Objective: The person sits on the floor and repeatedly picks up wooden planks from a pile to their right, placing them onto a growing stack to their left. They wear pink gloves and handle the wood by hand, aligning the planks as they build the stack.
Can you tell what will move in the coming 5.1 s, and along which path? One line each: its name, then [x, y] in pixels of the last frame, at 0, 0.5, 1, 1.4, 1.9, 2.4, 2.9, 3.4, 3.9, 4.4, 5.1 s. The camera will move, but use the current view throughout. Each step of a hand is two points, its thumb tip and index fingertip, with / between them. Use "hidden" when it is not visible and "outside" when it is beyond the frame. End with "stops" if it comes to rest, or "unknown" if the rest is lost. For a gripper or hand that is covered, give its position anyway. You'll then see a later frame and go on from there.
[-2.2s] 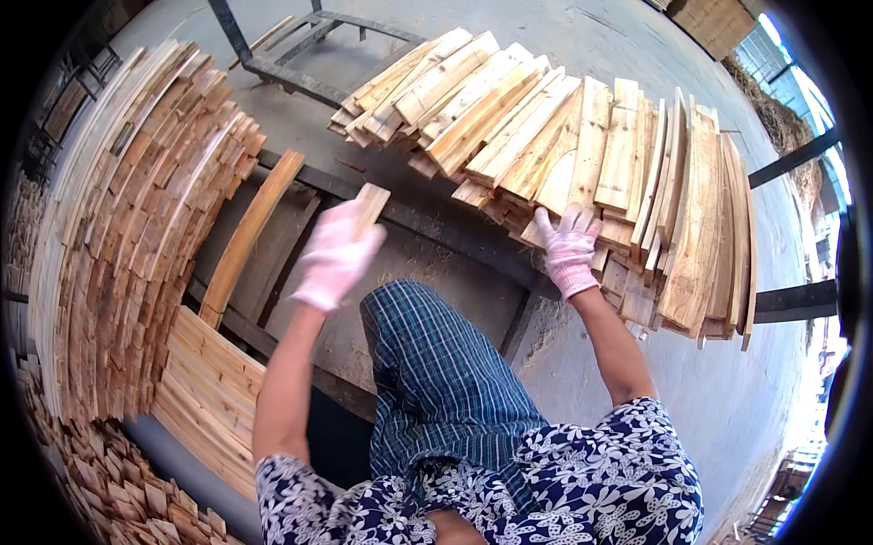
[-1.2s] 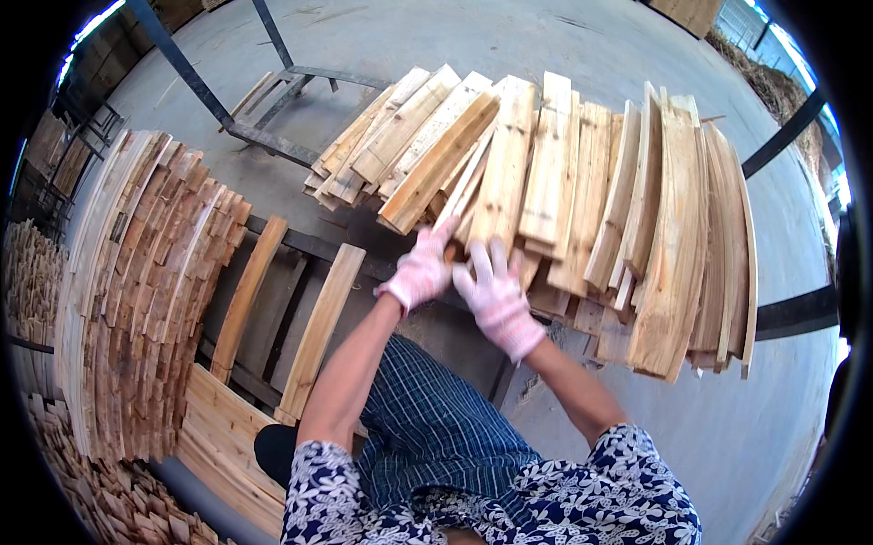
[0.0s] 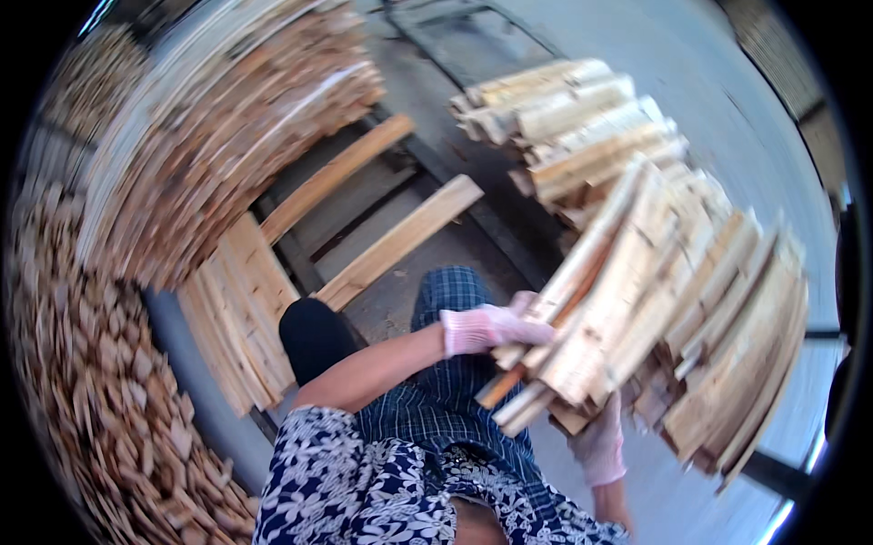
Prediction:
large bundle of wooden planks: [607, 293] [597, 313] [584, 286] [422, 193] [378, 215] [381, 215] [354, 218] stops
wide knotty wooden plank: hidden hidden hidden hidden [334, 208] [318, 246] [309, 269] [285, 287] stops
wooden plank with grey marks: hidden hidden hidden hidden hidden [397, 173] [372, 188] [321, 259] [319, 260] [316, 262] [315, 276]
left hand: [561, 326]/[549, 307] [549, 352]/[545, 291] [572, 338]/[551, 261] [429, 276]/[379, 215] [389, 249]/[349, 236] [367, 278]/[327, 270] [347, 293]/[325, 283] [234, 330]/[226, 328] [243, 390]/[243, 390] [230, 391]/[242, 393] [229, 385]/[236, 390]
right hand: [624, 381]/[597, 367] [631, 372]/[608, 350] [642, 330]/[620, 302] [486, 187]/[461, 190] [398, 203]/[414, 170] [385, 203]/[393, 162] [359, 217]/[367, 176] [309, 289]/[308, 255] [307, 294]/[307, 257] [312, 286]/[311, 250] [314, 267]/[323, 234]

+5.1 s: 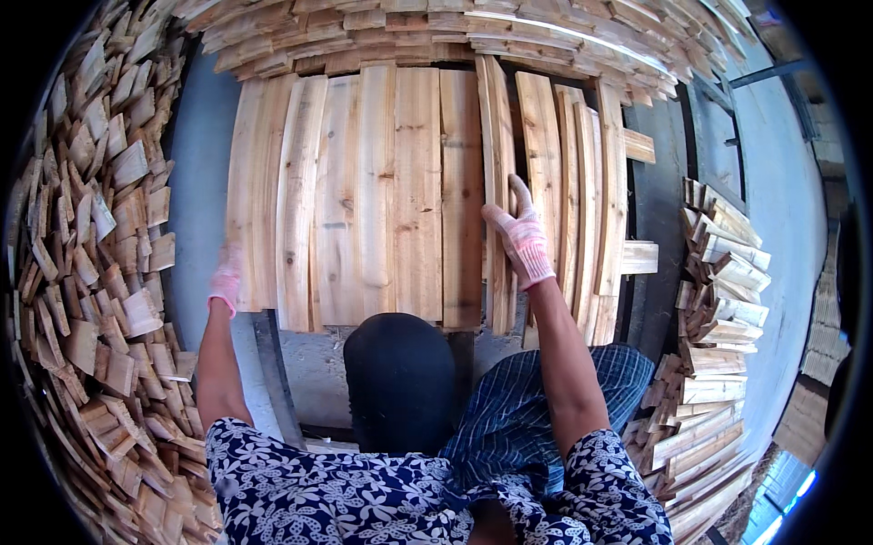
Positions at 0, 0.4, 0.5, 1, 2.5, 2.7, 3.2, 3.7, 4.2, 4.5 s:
large bundle of wooden planks: [570, 204] [570, 204] [570, 204] [589, 239] [598, 200] [598, 200] [598, 200] [598, 200] [598, 200] [605, 208]
small bunch of golden planks: hidden hidden hidden [555, 221] [384, 202] [399, 204] [348, 196] [353, 186] [382, 193] [387, 195]
dark strip of bark: hidden hidden hidden hidden [419, 163] [413, 178] [399, 209] [441, 211] hidden hidden
left hand: [233, 244]/[233, 248] [236, 249]/[237, 253] [239, 249]/[238, 252] [500, 199]/[492, 159] [390, 219]/[364, 175] [412, 221]/[387, 170] [357, 198]/[327, 151] [369, 212]/[339, 168] [392, 225]/[380, 175] [398, 225]/[386, 175]
right hand: [488, 208]/[515, 175] [493, 211]/[514, 185] [489, 207]/[506, 185] [581, 209]/[601, 190] [524, 181]/[540, 155] [525, 165]/[533, 147] [494, 179]/[489, 151] [431, 237]/[419, 231] [630, 214]/[651, 185] [609, 216]/[638, 193]

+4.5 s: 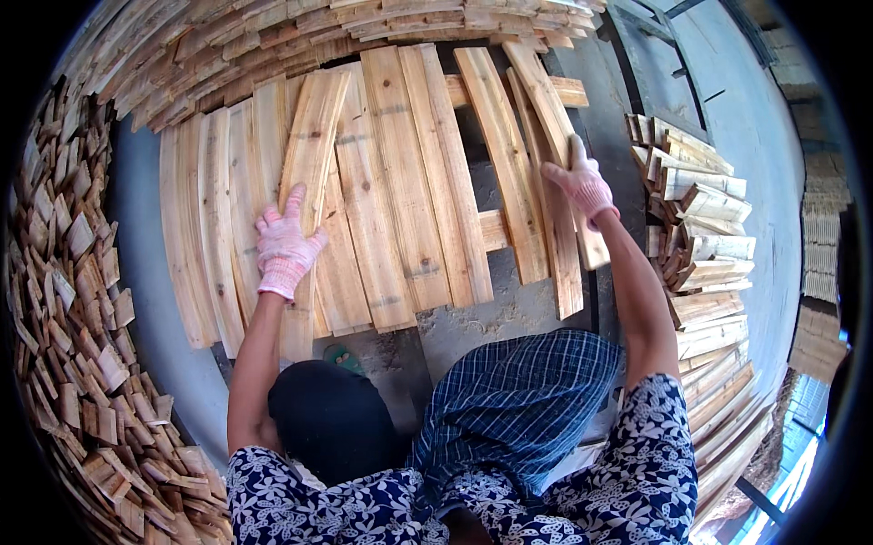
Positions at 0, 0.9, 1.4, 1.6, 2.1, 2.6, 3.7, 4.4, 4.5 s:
large bundle of wooden planks: [532, 163] [494, 154] [488, 154] hidden hidden hidden hidden hidden hidden
small bunch of golden planks: [303, 204] [310, 196] [301, 207] [281, 215] [223, 247] [263, 259] [258, 384] [289, 380] [287, 355]
pair of pale wooden planks: hidden hidden [515, 147] [451, 145] [385, 196] [336, 185] [270, 274] [274, 289] [270, 293]
left hand: [321, 232]/[299, 185] [338, 230]/[302, 181] [330, 229]/[298, 183] [303, 227]/[269, 185] [255, 251]/[211, 221] [277, 257]/[232, 230] [276, 377]/[289, 364] [299, 365]/[303, 348] [298, 346]/[301, 331]
right hand: [549, 173]/[581, 142] [474, 170]/[505, 134] [499, 174]/[523, 141] [454, 194]/[464, 148] [379, 243]/[365, 203] [308, 212]/[326, 148] [314, 295]/[268, 261] [298, 310]/[258, 278] [297, 312]/[256, 278]

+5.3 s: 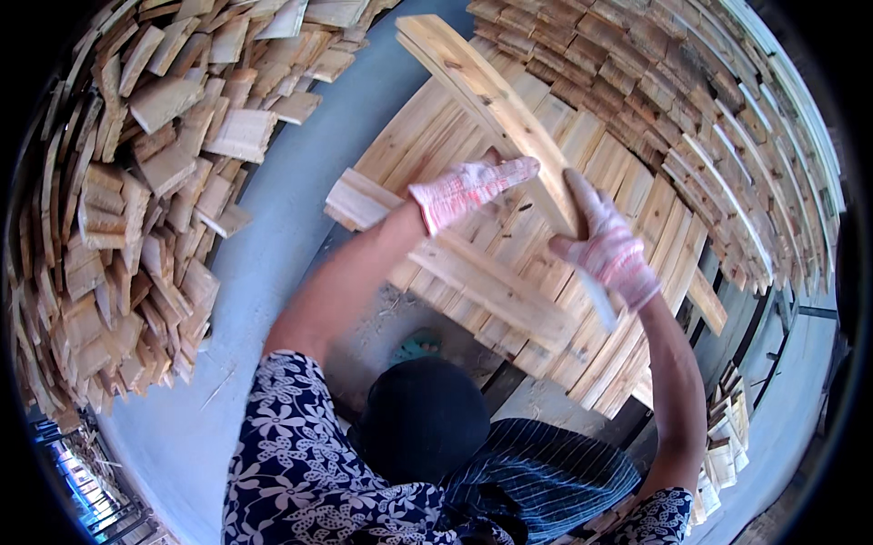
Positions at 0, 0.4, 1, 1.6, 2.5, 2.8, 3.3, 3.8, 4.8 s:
small bunch of golden planks: [516, 136] [530, 126] [520, 103] [602, 146] stops
small bundle of wooden planks: hidden hidden hidden [711, 510] [713, 513] [704, 523] [706, 541] [690, 543] [719, 391]
left hand: [512, 174]/[512, 161] [435, 115]/[411, 116] [424, 124]/[404, 119] [431, 111]/[416, 91] [691, 460]/[689, 437] [678, 488]/[684, 454] [666, 507]/[675, 480] [664, 512]/[659, 479] [657, 384]/[631, 357]
right hand: [556, 245]/[570, 174] [596, 214]/[593, 169] [603, 177]/[591, 141] [644, 414]/[659, 391] [699, 477]/[685, 495] [681, 497]/[673, 500] [666, 512]/[666, 507] [647, 526]/[646, 513] [645, 399]/[665, 389]

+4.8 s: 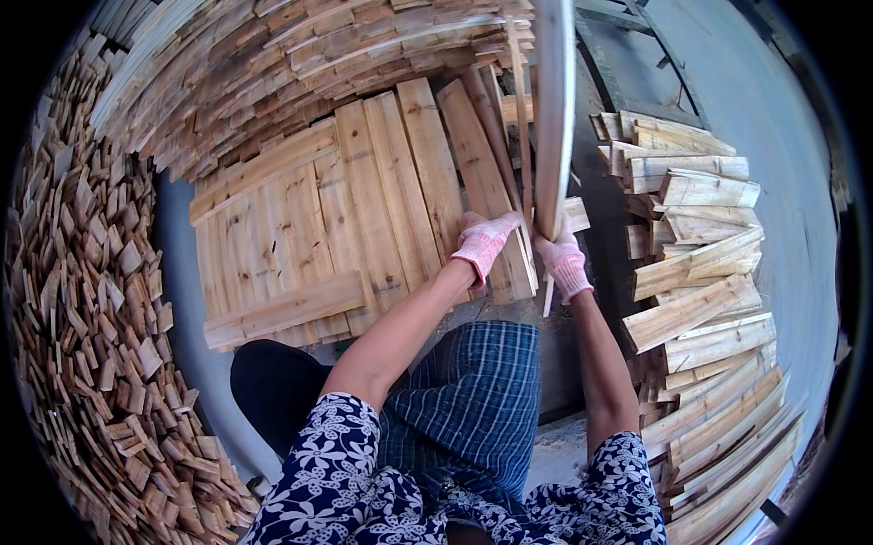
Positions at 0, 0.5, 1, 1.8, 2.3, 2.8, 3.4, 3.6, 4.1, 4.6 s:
small bundle of wooden planks: [525, 163] [567, 195] [573, 215] [593, 276] [559, 176] [534, 161] [483, 159] [460, 175] [526, 159] [528, 163]
light knotty wooden plank: [480, 184] [498, 177] [496, 188] [506, 189] [470, 189] [475, 181] stops
golden wooden plank: [551, 116] [533, 144] [533, 144] [533, 144] [533, 144] [513, 139] [495, 169] [498, 163] stops
left hand: [513, 219]/[476, 227] [534, 240]/[488, 205] [517, 200]/[496, 166] [518, 188]/[522, 184] [496, 186]/[492, 176] [447, 168]/[433, 145] [441, 172]/[437, 153] [434, 163]/[432, 147] [461, 184]/[448, 151] [457, 184]/[446, 153]
right hand: [535, 237]/[551, 207] [566, 214]/[588, 187] [560, 267]/[590, 237] [559, 376]/[599, 347] [553, 267]/[589, 226] [520, 161]/[551, 128] [471, 171]/[492, 135] [454, 193]/[466, 152] [520, 163]/[536, 146] [665, 171]/[689, 178]

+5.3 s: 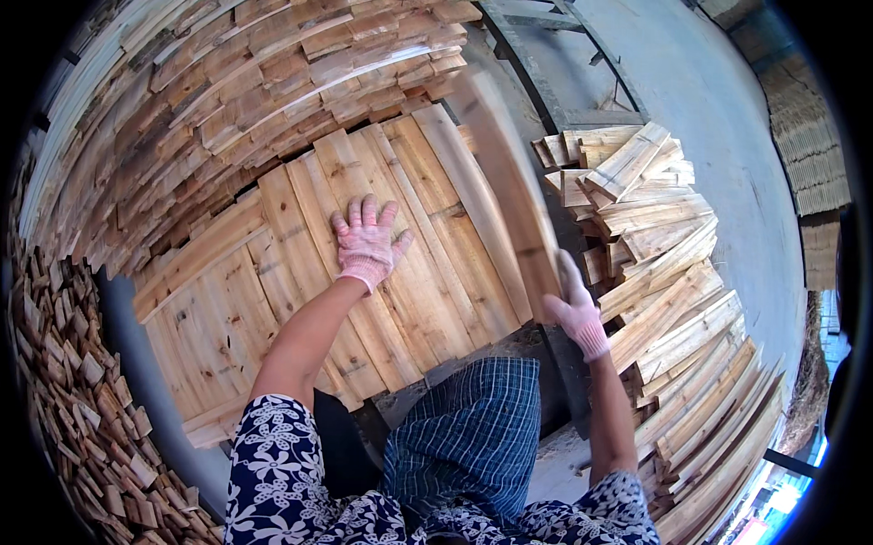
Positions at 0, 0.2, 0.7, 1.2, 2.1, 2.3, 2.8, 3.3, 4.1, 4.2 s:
pair of whitish wooden planks: [516, 191] [490, 194] [504, 196] [517, 196] [506, 186] [510, 183] [525, 173] [517, 182] [500, 190] [500, 190]
left hand: [403, 237]/[386, 206] [404, 237]/[386, 206] [408, 240]/[389, 210] [411, 239]/[393, 211] [393, 235]/[375, 208] [270, 254]/[260, 238] [167, 369]/[179, 377] [165, 371]/[177, 376] [190, 324]/[175, 311] [264, 284]/[256, 259]
right hand: [547, 301]/[560, 252] [550, 269]/[549, 234] [499, 209]/[504, 167] [517, 206]/[515, 181] [508, 180]/[514, 165] [513, 174]/[525, 160] [528, 164]/[539, 164] [520, 165]/[530, 166] [506, 164]/[515, 160] [506, 149]/[510, 134]

